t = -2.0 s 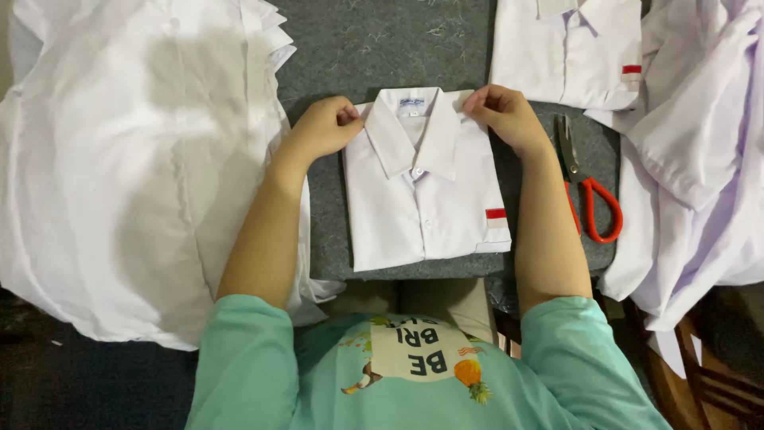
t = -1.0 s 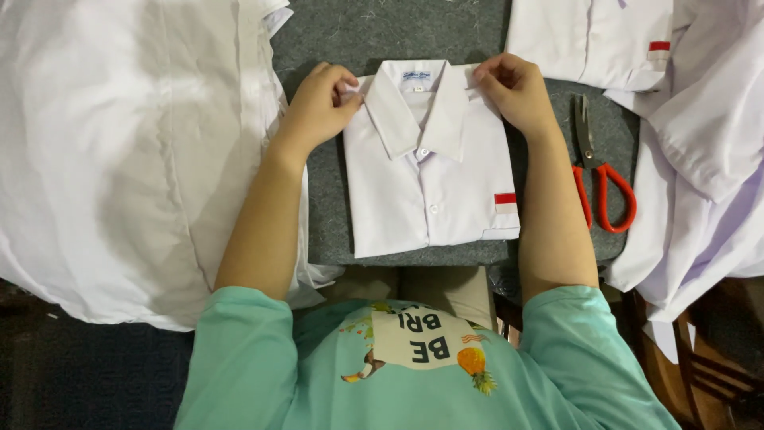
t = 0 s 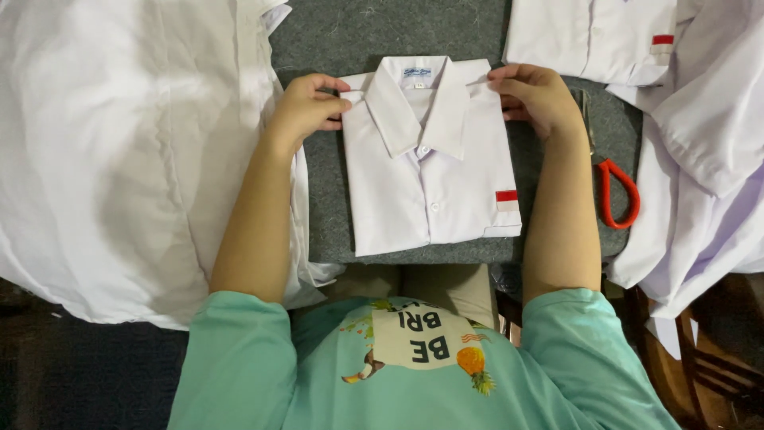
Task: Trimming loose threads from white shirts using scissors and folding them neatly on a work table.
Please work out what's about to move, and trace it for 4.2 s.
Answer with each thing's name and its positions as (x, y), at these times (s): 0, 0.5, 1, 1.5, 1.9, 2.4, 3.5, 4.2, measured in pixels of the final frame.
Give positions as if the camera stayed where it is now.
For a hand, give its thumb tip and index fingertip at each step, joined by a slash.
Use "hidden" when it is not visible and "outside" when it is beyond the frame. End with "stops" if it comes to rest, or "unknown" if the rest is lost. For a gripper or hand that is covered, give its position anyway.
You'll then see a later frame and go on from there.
left hand: (348, 105)/(350, 92) (348, 96)/(350, 87) (348, 89)/(350, 67) (445, 191)/(419, 106) (427, 129)/(398, 73) (408, 110)/(388, 65) (475, 235)/(485, 172) (401, 119)/(415, 106)
right hand: (492, 87)/(491, 78) (487, 88)/(487, 74) (509, 64)/(499, 64) (436, 113)/(431, 71) (441, 100)/(450, 50) (438, 95)/(435, 61) (447, 73)/(453, 78) (427, 131)/(424, 130)

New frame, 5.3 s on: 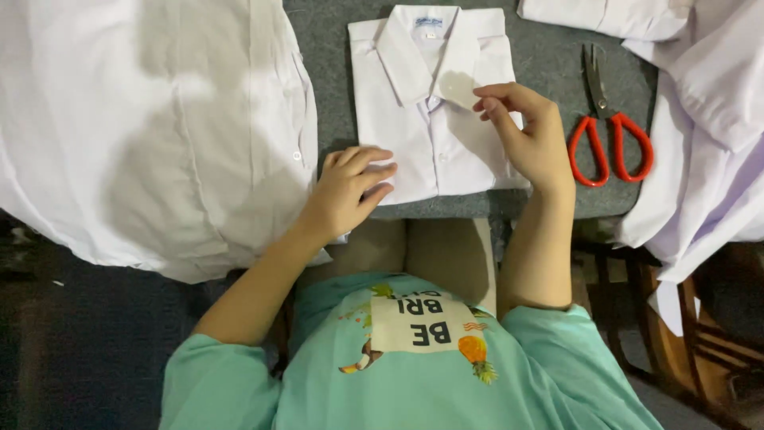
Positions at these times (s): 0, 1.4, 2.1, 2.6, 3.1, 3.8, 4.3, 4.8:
left hand: (387, 189)/(395, 175) (376, 142)/(360, 113) (380, 171)/(351, 168) (379, 194)/(359, 191) (361, 195)/(354, 188) (394, 203)/(390, 179) (421, 216)/(437, 192) (450, 221)/(464, 179)
right hand: (487, 102)/(474, 93) (560, 162)/(561, 165) (523, 174)/(531, 169) (518, 174)/(521, 177) (510, 197)/(514, 191) (495, 198)/(501, 189) (430, 217)/(428, 200) (511, 187)/(522, 185)

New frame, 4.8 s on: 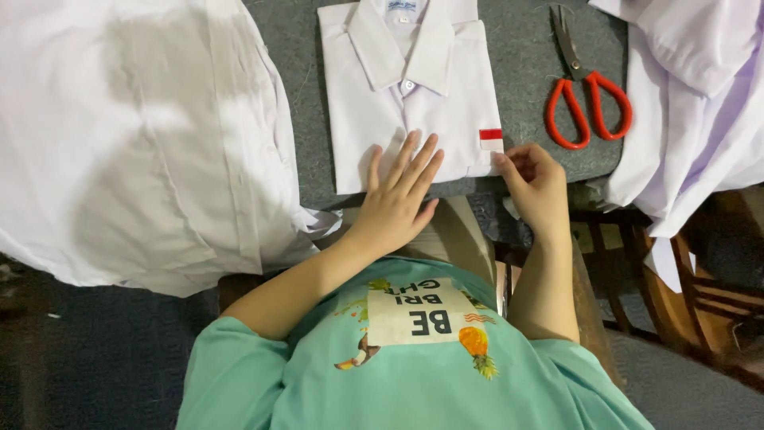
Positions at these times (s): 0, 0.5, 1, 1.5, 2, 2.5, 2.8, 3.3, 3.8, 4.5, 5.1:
left hand: (436, 198)/(444, 153) (470, 195)/(478, 145) (468, 197)/(484, 151) (480, 187)/(476, 127) (493, 187)/(481, 139) (336, 28)/(323, 33) (325, 21)/(319, 33) (342, 58)/(317, 24) (383, 134)/(323, 103) (347, 45)/(320, 51) (370, 64)/(338, 45)
right hand: (494, 158)/(504, 155) (497, 174)/(488, 160) (484, 170)/(483, 176) (453, 119)/(464, 96) (462, 51)/(465, 31) (472, 18)/(488, 24) (477, 11)/(486, 4) (480, 8)/(480, 2) (462, 18)/(458, 13) (495, 4)/(499, 13) (470, 69)/(474, 57)

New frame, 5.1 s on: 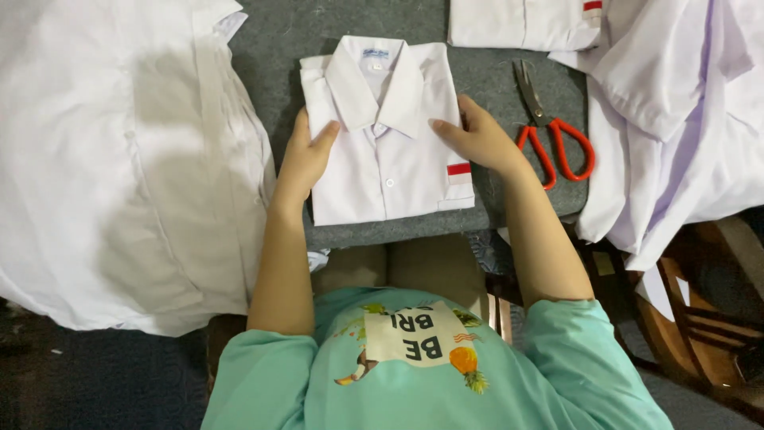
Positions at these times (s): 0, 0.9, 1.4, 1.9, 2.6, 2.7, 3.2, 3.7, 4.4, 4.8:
folded white collared shirt with red patch: (383, 140) outside outside outside outside outside outside outside outside outside
left hand: (341, 122)/(314, 104) outside outside outside (488, 11)/(467, 27) (485, 11)/(467, 27) (485, 36)/(472, 48) outside outside outside
right hand: (431, 125)/(436, 113) outside outside outside outside/(620, 0) outside/(623, 3) (613, 3)/(623, 4) outside outside outside

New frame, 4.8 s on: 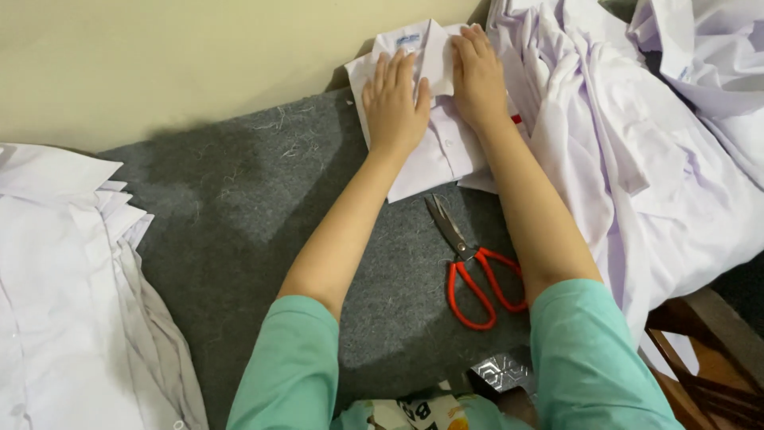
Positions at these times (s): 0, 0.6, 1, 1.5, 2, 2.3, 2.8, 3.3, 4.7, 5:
left hand: (419, 82)/(410, 58) (463, 139)/(448, 88) (446, 116)/(426, 73) (363, 86)/(330, 75) (399, 166)/(380, 159) (397, 183)/(371, 162) (390, 183)/(376, 160) (376, 195)/(368, 163) (426, 132)/(398, 100) (409, 110)/(381, 86)
right hand: (461, 52)/(459, 38) (418, 73)/(420, 50) (459, 47)/(485, 29) (478, 55)/(501, 48) (514, 121)/(528, 120) (517, 132)/(537, 132) (526, 138)/(536, 140) (527, 140)/(535, 141) (453, 103)/(468, 81) (475, 59)/(503, 38)

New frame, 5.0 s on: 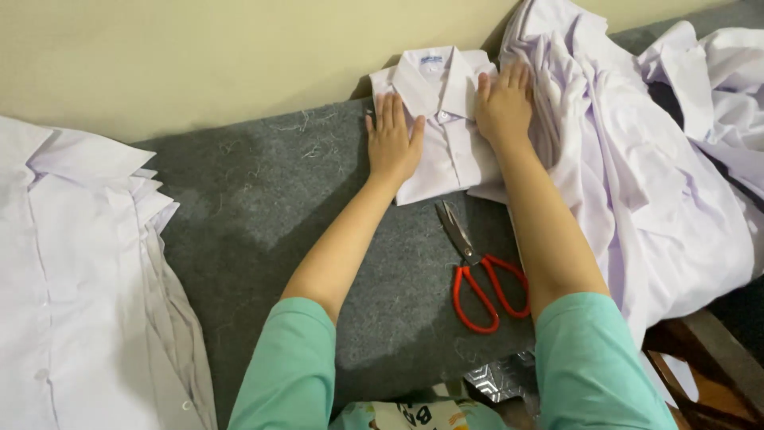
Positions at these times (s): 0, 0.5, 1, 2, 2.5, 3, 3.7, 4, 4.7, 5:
loose white button-up shirt: (54, 325) (54, 325) (54, 325) (54, 325) (54, 325) (89, 337) (53, 372) (200, 334) (272, 284) (283, 265)
left hand: (421, 117)/(396, 94) (406, 107)/(383, 87) (408, 221)/(398, 183) (228, 397)/(220, 364) outside outside (123, 374)/(134, 362) (281, 414)/(290, 401) outside/(177, 372) (235, 425)/(223, 392)
right hand: (484, 75)/(511, 58) (473, 72)/(481, 65) (465, 146)/(496, 122) (348, 294)/(342, 259) (73, 246)/(94, 197) (91, 231)/(88, 206) (157, 259)/(176, 267) (223, 223)/(240, 209) (324, 247)/(342, 211) (315, 383)/(337, 384)

